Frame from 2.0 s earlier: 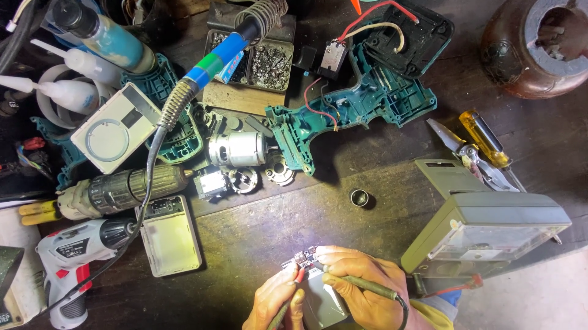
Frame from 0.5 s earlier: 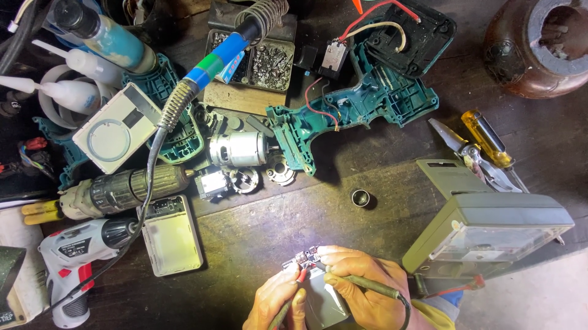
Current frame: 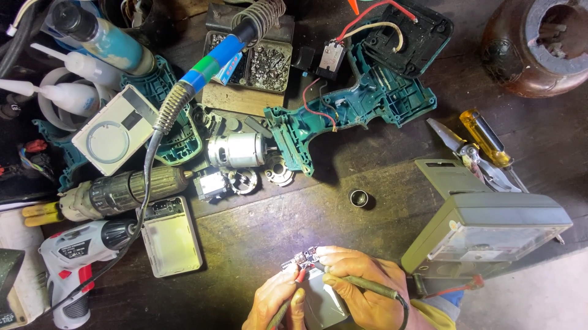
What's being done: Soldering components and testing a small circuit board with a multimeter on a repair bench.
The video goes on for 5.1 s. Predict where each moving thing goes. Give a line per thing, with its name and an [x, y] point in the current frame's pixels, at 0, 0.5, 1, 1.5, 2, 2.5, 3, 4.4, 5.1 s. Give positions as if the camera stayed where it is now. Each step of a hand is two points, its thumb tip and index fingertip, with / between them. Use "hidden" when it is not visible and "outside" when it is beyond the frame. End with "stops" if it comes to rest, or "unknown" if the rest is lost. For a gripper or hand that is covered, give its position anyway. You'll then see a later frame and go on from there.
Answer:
right hand: [328, 275]/[331, 269] [332, 274]/[334, 268] [340, 272]/[342, 268] [335, 273]/[337, 271] [333, 275]/[334, 271] [333, 274]/[334, 270] [337, 273]/[338, 269] stops

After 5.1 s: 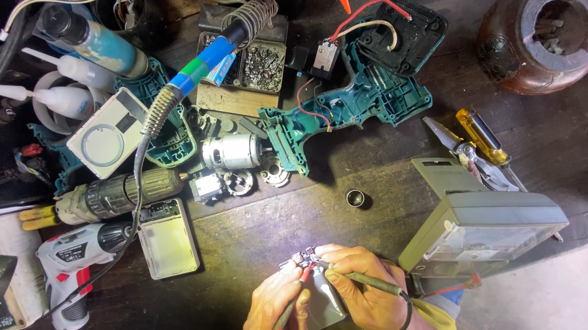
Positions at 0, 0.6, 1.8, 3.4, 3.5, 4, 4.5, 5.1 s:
red-tipped multimeter probe: [294, 301] [292, 301] [292, 300] [322, 306] [327, 305] [327, 304] [389, 296] [375, 300]
black multimeter probe: [363, 279] [364, 277] [363, 278] [321, 312] [317, 313] [300, 318] [276, 325] [291, 319]
left hand: [303, 293]/[301, 282] [302, 293]/[300, 281] [303, 291]/[300, 279] [320, 304]/[325, 320] unknown
right hand: [333, 271]/[333, 269] [334, 270]/[337, 268] [332, 270]/[333, 267] [377, 325]/[348, 323] [456, 289]/[382, 310] [326, 323]/outside [354, 290]/[359, 284] [334, 281]/[338, 280]

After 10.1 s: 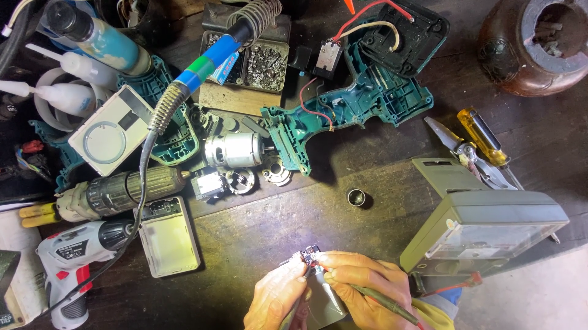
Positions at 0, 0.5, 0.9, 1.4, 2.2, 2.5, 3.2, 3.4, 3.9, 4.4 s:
right hand: [331, 277]/[331, 275] [330, 277]/[329, 275] [331, 277]/[328, 275] [332, 277]/[329, 275] [330, 279]/[324, 275] [331, 283]/[327, 277] [342, 297]/[329, 278] [341, 294]/[328, 277] [349, 303]/[329, 279] [329, 283]/[326, 276]

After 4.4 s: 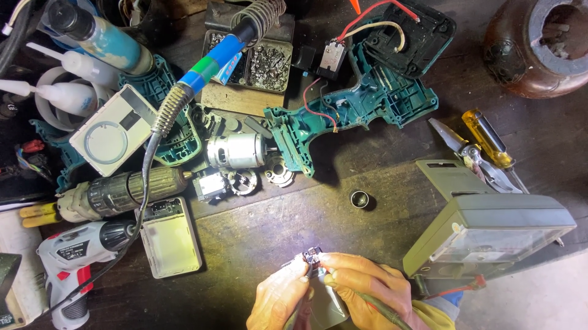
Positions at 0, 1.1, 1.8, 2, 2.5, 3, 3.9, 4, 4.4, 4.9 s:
right hand: [332, 285]/[329, 278] [336, 289]/[327, 277] [337, 289]/[327, 278] [339, 292]/[328, 278] [346, 297]/[328, 278] [347, 300]/[328, 277] [348, 297]/[326, 276] stops

